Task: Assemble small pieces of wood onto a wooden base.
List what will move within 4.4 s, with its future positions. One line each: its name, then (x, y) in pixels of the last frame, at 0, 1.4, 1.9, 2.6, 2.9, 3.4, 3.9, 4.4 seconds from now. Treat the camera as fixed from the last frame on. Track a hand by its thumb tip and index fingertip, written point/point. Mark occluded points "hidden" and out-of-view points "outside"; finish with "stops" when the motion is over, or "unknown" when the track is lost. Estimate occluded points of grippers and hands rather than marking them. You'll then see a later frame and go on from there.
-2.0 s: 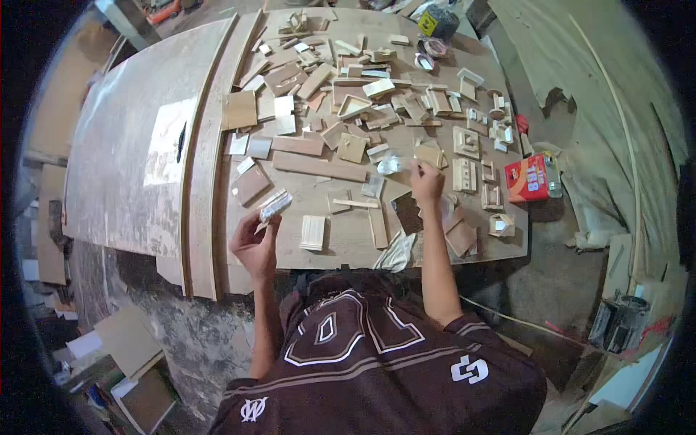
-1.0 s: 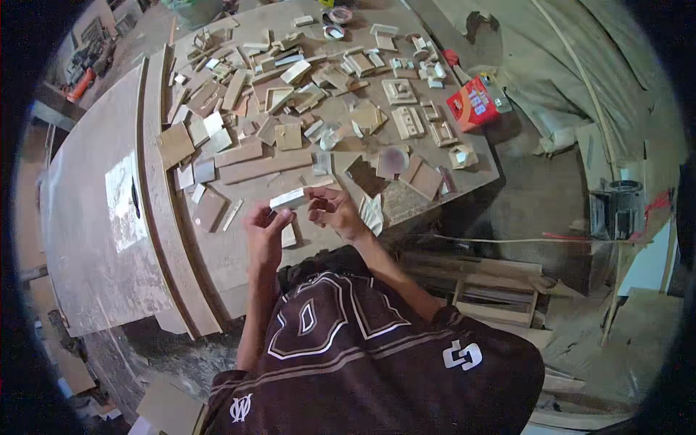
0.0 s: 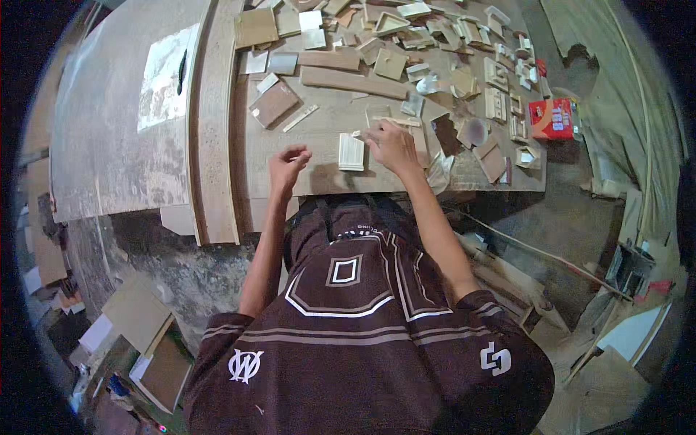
small stepped wooden block: (363, 135) (349, 139) stops
left hand: (310, 153)/(307, 148) (343, 145)/(340, 137) (343, 144)/(343, 135) (343, 144)/(345, 132) (344, 142)/(346, 135) (344, 149)/(344, 136) (343, 130)/(339, 140) (346, 146)/(344, 139)
right hand: (373, 141)/(371, 132) (357, 144)/(355, 136) (356, 143)/(353, 135) (356, 143)/(353, 137) (356, 143)/(354, 135) (378, 136)/(379, 134) (367, 136)/(367, 144) (364, 140)/(366, 137)

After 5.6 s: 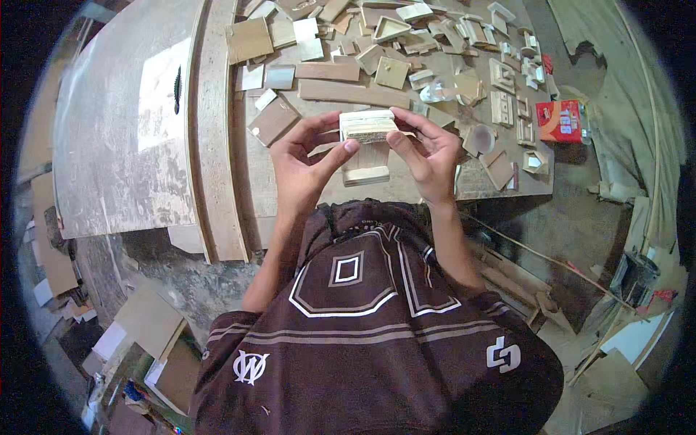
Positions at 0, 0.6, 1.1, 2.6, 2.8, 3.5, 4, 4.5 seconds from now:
left hand: (355, 144)/(339, 116) (355, 142)/(341, 116) (360, 143)/(345, 117) (357, 142)/(343, 120) (356, 141)/(344, 121) (339, 126)/(339, 123) (348, 127)/(343, 126) (351, 132)/(342, 124)
right hand: (388, 137)/(393, 111) (393, 134)/(396, 112) (398, 134)/(400, 113) (397, 135)/(400, 114) (397, 134)/(399, 114) (402, 122)/(393, 122) (397, 124)/(388, 124) (392, 128)/(383, 140)

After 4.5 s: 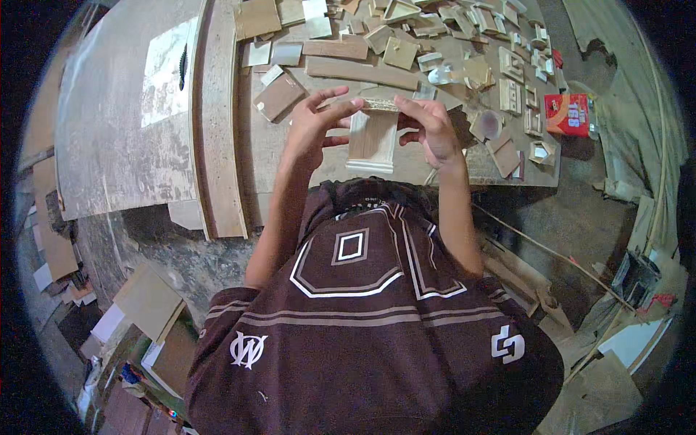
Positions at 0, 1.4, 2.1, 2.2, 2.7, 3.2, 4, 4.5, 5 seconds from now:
small stepped wooden block: (378, 104) (384, 105) (392, 119) (397, 123) (425, 134) (412, 134) (341, 119) (349, 110) (357, 133)
wooden base with stepped end: (373, 139) (379, 143) (396, 159) (402, 163) (425, 172) (411, 169) (338, 143) (328, 122) (326, 154)
thin flat wooden stick: hidden hidden hidden hidden hidden hidden (406, 111) (399, 89) (359, 102)
left hand: (358, 102)/(349, 96) (370, 105)/(363, 112) (359, 116)/(375, 121) (363, 118)/(380, 123) (400, 133)/(403, 135) (394, 133)/(394, 136) (344, 125)/(320, 104) (351, 117)/(308, 67) (358, 140)/(333, 69)
right hand: (399, 100)/(390, 113) (412, 100)/(394, 108) (444, 110)/(414, 122) (448, 117)/(421, 126) (449, 135)/(432, 139) (430, 132)/(416, 138) (397, 122)/(397, 117) (408, 93)/(407, 89) (382, 94)/(374, 89)

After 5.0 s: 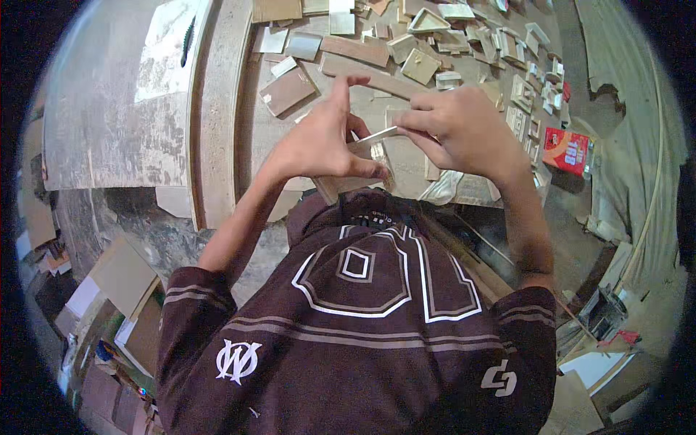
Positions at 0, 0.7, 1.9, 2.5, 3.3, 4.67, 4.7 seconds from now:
small stepped wooden block: (381, 163) (382, 167) (373, 103) (392, 107) (413, 141) (406, 154) (407, 152)
wooden base with stepped end: (346, 179) (346, 183) (370, 146) (394, 148) (398, 167) (398, 181) (397, 181)
thin flat wooden stick: (389, 133) (413, 133) (461, 137) (451, 134) (454, 127) (483, 151) (478, 145)
left hand: (382, 173)/(365, 87) (381, 177)/(369, 92) (356, 100)/(357, 72) (380, 116)/(359, 73) (410, 152)/(370, 72) (402, 167)/(370, 72) (404, 167)/(369, 72)
right hand: (415, 130)/(407, 122) (433, 138)/(431, 131) (473, 158)/(467, 141) (461, 154)/(458, 136) (481, 140)/(475, 127) (496, 161)/(487, 142) (501, 159)/(492, 140)

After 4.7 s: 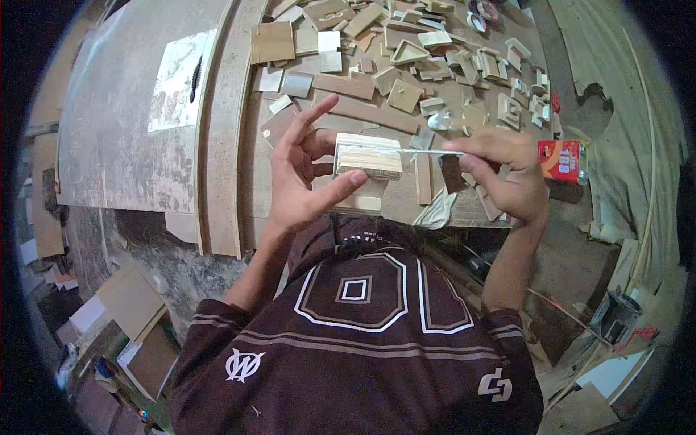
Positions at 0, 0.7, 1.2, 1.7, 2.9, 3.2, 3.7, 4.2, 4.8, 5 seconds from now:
small stepped wooden block: (369, 163) (375, 166) (375, 166) (375, 166) (371, 175) (388, 171) (415, 188) (420, 184) (400, 162) (385, 151)
wooden base with stepped end: (362, 189) (350, 182) (342, 182) (346, 180) (370, 210) (383, 209) (406, 227) (410, 223) (398, 197) (389, 185)
thin flat wooden stick: (437, 151) (440, 144) (407, 142) (405, 142) (468, 155) (445, 166) (438, 186) (440, 180) (455, 157) (448, 168)
left hand: (364, 175)/(335, 100) (370, 181)/(321, 93) (370, 181)/(313, 90) (370, 180)/(308, 88) (364, 187)/(332, 112) (381, 180)/(368, 149) (408, 194)/(395, 174) (415, 188)/(400, 171) (397, 165)/(385, 155) (384, 155)/(372, 145)
right hand: (462, 162)/(448, 144) (457, 148)/(447, 139) (420, 146)/(412, 136) (426, 143)/(415, 130) (479, 168)/(473, 153) (424, 206)/(438, 174) (427, 204)/(437, 186) (431, 196)/(440, 183) (465, 166)/(452, 159) (460, 176)/(444, 179)

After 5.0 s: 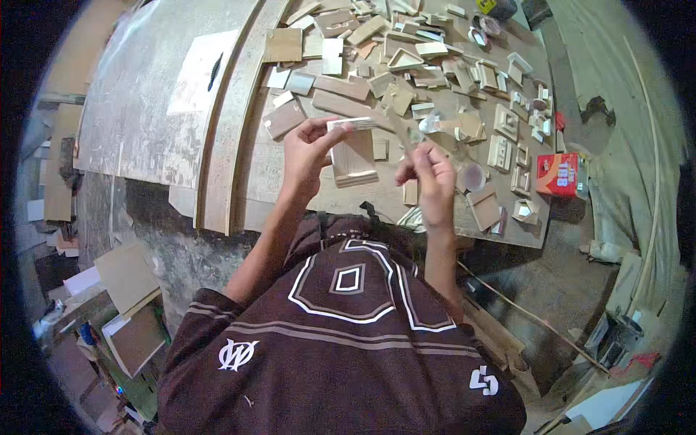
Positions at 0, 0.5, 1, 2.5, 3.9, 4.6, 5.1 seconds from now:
small stepped wooden block: (350, 125) (352, 132) (353, 138) (314, 142) (339, 147) (348, 157) (356, 168)
wooden base with stepped end: (352, 157) (358, 163) (359, 170) (309, 164) (337, 166) (341, 178) (347, 184)
thin flat wooden stick: (403, 138) (385, 165) (386, 173) (390, 164) stops
left hand: (347, 126)/(341, 122) (349, 136)/(340, 127) (347, 143)/(341, 136) (307, 144)/(305, 125) (337, 149)/(331, 135) (342, 156)/(342, 143) (331, 166)/(336, 160)
right hand: (419, 148)/(405, 152) (393, 173)/(389, 170) (390, 178)/(388, 176) (384, 203)/(394, 195) (389, 174)/(392, 173) (349, 163)/(354, 148) (363, 168)/(363, 159)

